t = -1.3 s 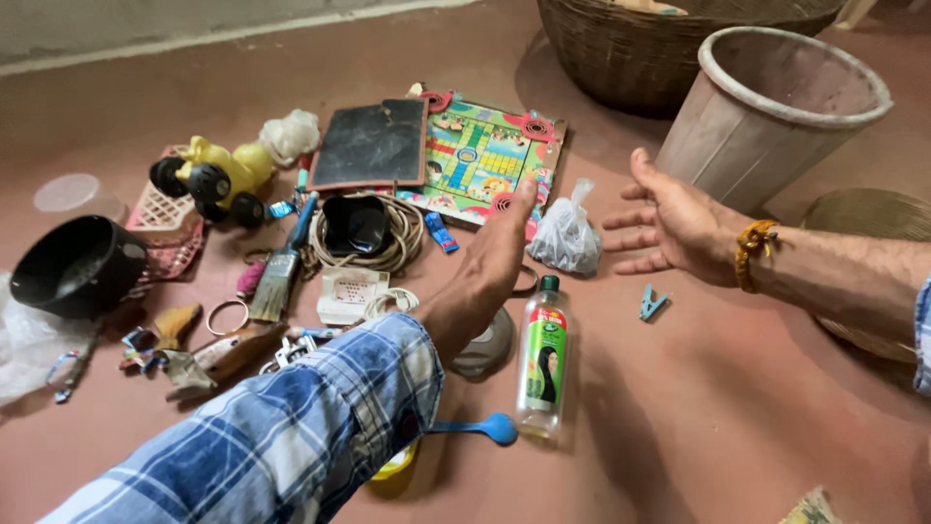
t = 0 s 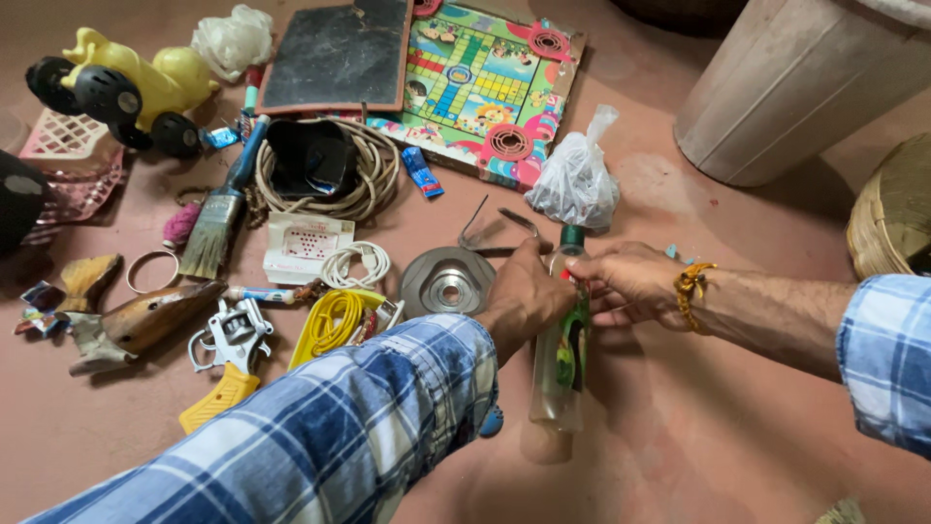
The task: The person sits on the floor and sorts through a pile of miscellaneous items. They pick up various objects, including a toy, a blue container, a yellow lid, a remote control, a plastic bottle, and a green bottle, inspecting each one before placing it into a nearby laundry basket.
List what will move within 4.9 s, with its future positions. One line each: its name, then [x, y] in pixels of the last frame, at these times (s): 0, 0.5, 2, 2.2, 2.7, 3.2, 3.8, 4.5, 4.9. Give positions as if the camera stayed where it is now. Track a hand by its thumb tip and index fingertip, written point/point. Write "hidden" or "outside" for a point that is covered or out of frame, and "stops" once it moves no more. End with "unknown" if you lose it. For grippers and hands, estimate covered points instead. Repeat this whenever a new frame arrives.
clear plastic bottle with green label and cap: [561, 332] [538, 228] hidden hidden hidden hidden hidden hidden hidden
left hand: [581, 284]/[553, 250] [548, 231]/[538, 172] outside outside outside outside outside outside outside
right hand: [569, 264]/[572, 279] [548, 156]/[543, 180] [289, 331]/[305, 225] [238, 350]/[292, 239] [1, 322]/[96, 203] outside outside/[40, 101] outside outside

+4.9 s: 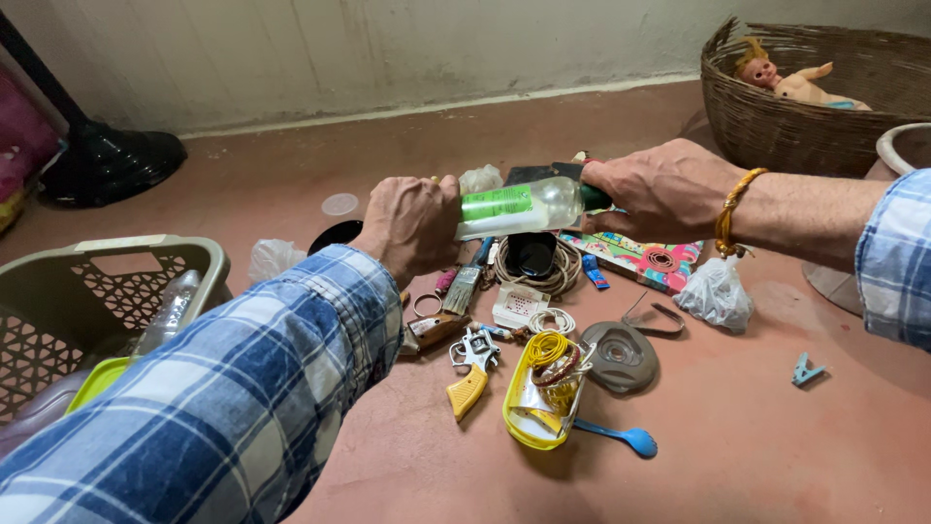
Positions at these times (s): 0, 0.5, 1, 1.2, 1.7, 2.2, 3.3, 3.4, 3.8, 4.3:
clear plastic bottle with green label and cap: [499, 208] [511, 180] [514, 123] [504, 96] [499, 67] [480, 76] [176, 197] [133, 214] [41, 326] [37, 418]
left hand: [442, 229]/[434, 211] [477, 211]/[464, 176] [507, 179]/[480, 158] [505, 163]/[474, 147] [507, 114]/[442, 127] [478, 140]/[427, 135] [192, 282]/[135, 246] [165, 299]/[95, 261] [71, 395]/outside [73, 481]/outside
right hand: [583, 227]/[607, 194] [589, 173]/[592, 128] [502, 158]/[522, 132] [495, 140]/[512, 127] [496, 84]/[509, 100] [475, 103]/[490, 116] [176, 221]/[191, 215] [142, 243]/[150, 230] [72, 324]/[112, 304] [61, 413]/[114, 365]

